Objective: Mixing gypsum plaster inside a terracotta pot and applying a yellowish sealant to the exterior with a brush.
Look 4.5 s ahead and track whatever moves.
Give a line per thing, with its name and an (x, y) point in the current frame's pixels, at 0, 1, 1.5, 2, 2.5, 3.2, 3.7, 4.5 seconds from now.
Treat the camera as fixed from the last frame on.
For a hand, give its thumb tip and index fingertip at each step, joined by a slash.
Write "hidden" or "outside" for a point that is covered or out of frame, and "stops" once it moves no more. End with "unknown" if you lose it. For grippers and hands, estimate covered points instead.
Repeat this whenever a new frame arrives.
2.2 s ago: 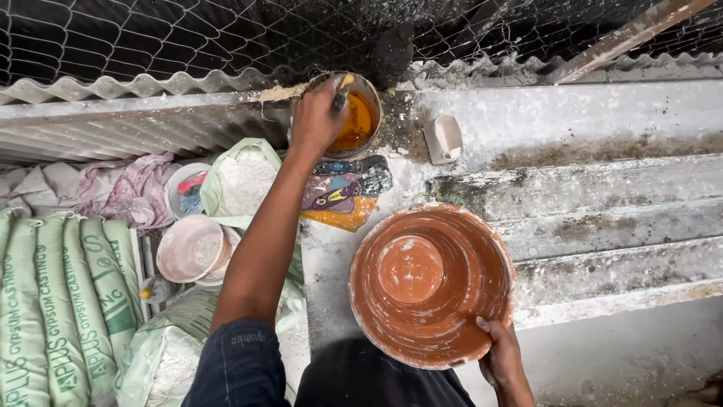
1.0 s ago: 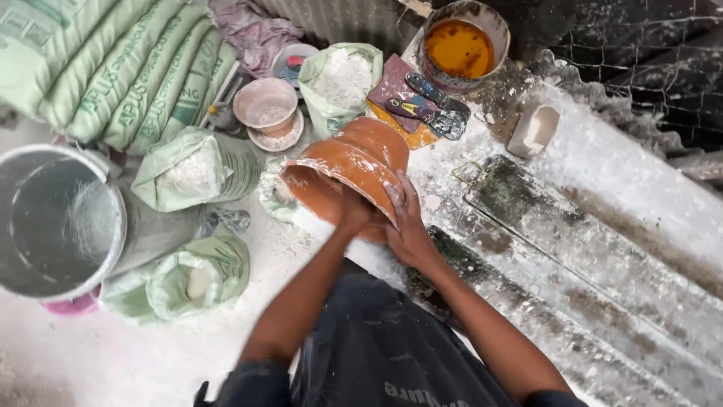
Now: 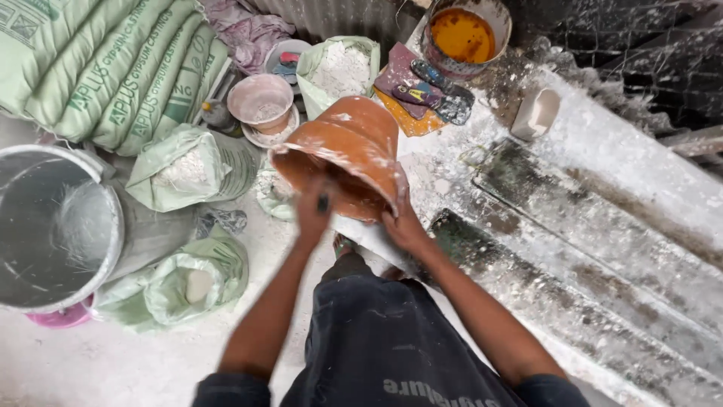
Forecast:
terracotta-colored pot: (342, 157) (331, 155) (334, 155) (340, 146) (352, 158) (349, 162) (350, 172) (332, 167)
wide paintbrush: (325, 194) (332, 210) (325, 182) (317, 167) (336, 181) (330, 194) (331, 146) (377, 187)
left hand: (322, 197)/(320, 181) (351, 216)/(347, 199) (340, 190)/(341, 178) (321, 171)/(320, 166) (348, 189)/(344, 181) (349, 200)/(342, 190) (329, 147)/(342, 125) (366, 173)/(366, 172)
right hand: (388, 212)/(399, 171) (376, 213)/(398, 174) (378, 198)/(396, 142) (377, 208)/(402, 165) (388, 209)/(409, 152) (382, 217)/(410, 177) (390, 165)/(398, 128) (357, 127)/(347, 114)

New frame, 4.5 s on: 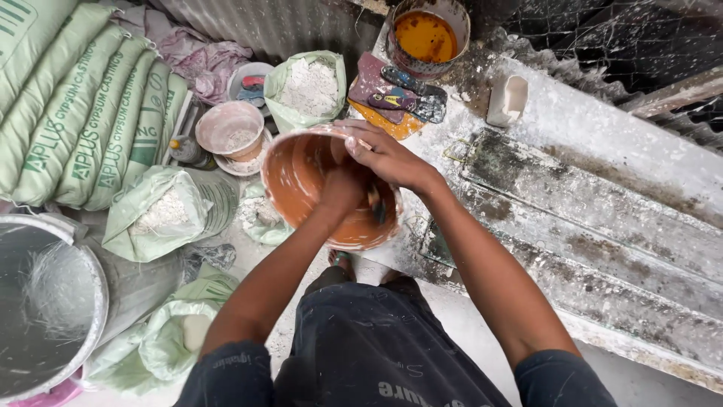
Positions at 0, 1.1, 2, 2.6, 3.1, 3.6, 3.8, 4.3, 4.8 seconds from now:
terracotta-colored pot: (331, 187) (341, 188) (351, 192) (377, 194) (475, 272) (491, 320) (498, 338) outside outside
wide paintbrush: (373, 197) (362, 198) (317, 189) (262, 131) (409, 46) (442, 33) (453, 19) hidden hidden
left hand: (358, 184)/(357, 183) (358, 193)/(383, 176) (315, 202)/(310, 193) (291, 121)/(282, 109) (409, 56)/(408, 47) (432, 42)/(430, 33) (447, 119)/(440, 105) (612, 359)/(602, 358) outside
right hand: (351, 142)/(336, 130) (356, 120)/(344, 125) (363, 124)/(355, 124) (419, 186)/(427, 158) (501, 321)/(507, 306) unknown

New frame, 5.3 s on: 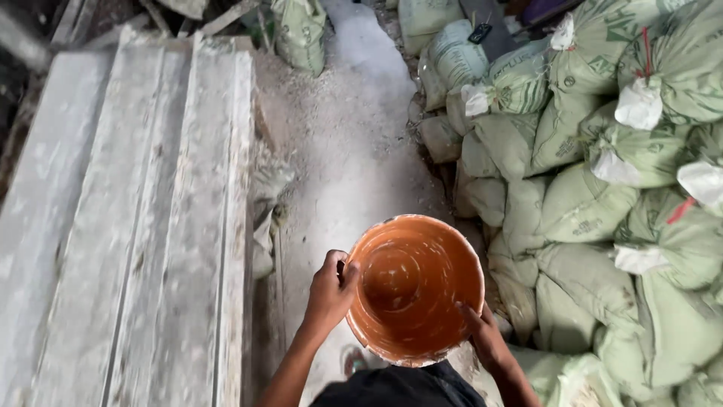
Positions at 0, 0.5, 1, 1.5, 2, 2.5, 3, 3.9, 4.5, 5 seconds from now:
terracotta-colored pot: (411, 289) (390, 90) outside outside outside outside outside outside outside outside
left hand: (356, 265)/(345, 264) (344, 94)/(339, 100) outside outside outside outside outside outside outside outside
right hand: (460, 306)/(452, 294) (426, 110)/(425, 107) outside outside outside outside outside outside outside outside

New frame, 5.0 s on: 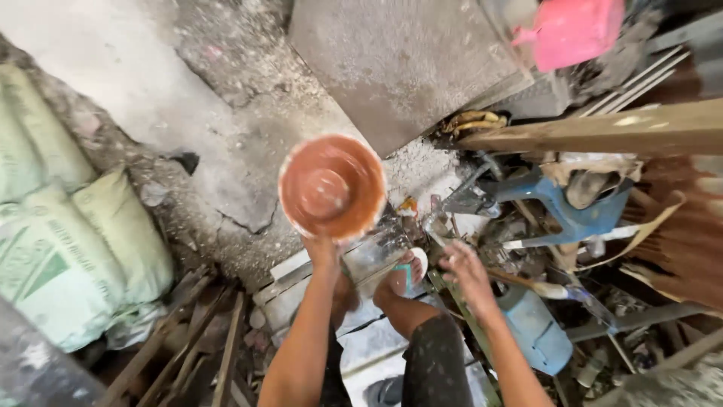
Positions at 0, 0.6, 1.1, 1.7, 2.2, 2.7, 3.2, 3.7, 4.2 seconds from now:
terracotta-colored pot: (332, 189) (348, 154) stops
pink plastic water dipper: (574, 29) (563, 37) (555, 44) (411, 125) (438, 168) (437, 166) (445, 170) stops
left hand: (324, 226)/(312, 223) (339, 162)/(340, 164) (521, 60)/(544, 44) (391, 163)/(387, 148) (420, 186)/(417, 187) (419, 182)/(414, 185) (429, 187)/(423, 191) (430, 187)/(423, 192) (435, 191)/(428, 195)
right hand: (454, 259)/(454, 242) (418, 215)/(413, 199) (468, 212)/(462, 197) (461, 203)/(465, 189) (461, 192)/(465, 177) (462, 186)/(469, 176) stops

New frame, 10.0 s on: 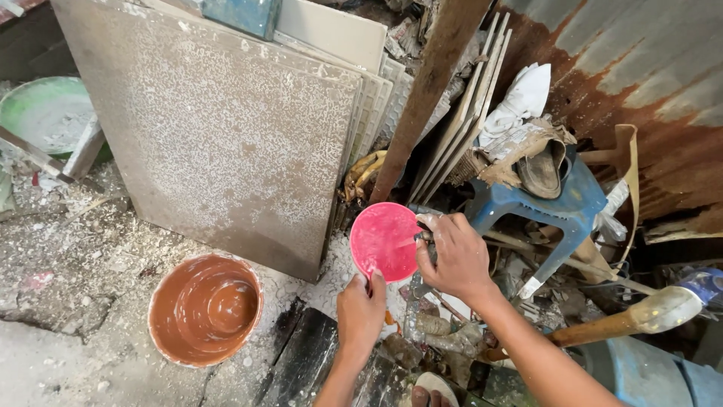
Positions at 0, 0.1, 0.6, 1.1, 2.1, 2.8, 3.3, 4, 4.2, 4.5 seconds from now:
pink plastic water dipper: (385, 242) (385, 242) (388, 245) (389, 251) (178, 369) (173, 389) (189, 344) (392, 246) (385, 236) (380, 244)
left hand: (378, 274)/(379, 295) (378, 274)/(377, 294) (379, 276)/(376, 295) (377, 284)/(377, 305) (201, 393)/outside (203, 403)/outside (217, 374)/(209, 377) (394, 286)/(381, 287) (392, 279)/(381, 282) (385, 286)/(376, 293)
right hand: (421, 242)/(425, 219) (422, 242)/(424, 218) (426, 246)/(424, 227) (461, 262)/(449, 262) (261, 331)/(254, 324) (286, 344)/(281, 350) (316, 333)/(311, 315) (436, 245)/(439, 229) (427, 227)/(448, 228) (429, 226)/(452, 229)

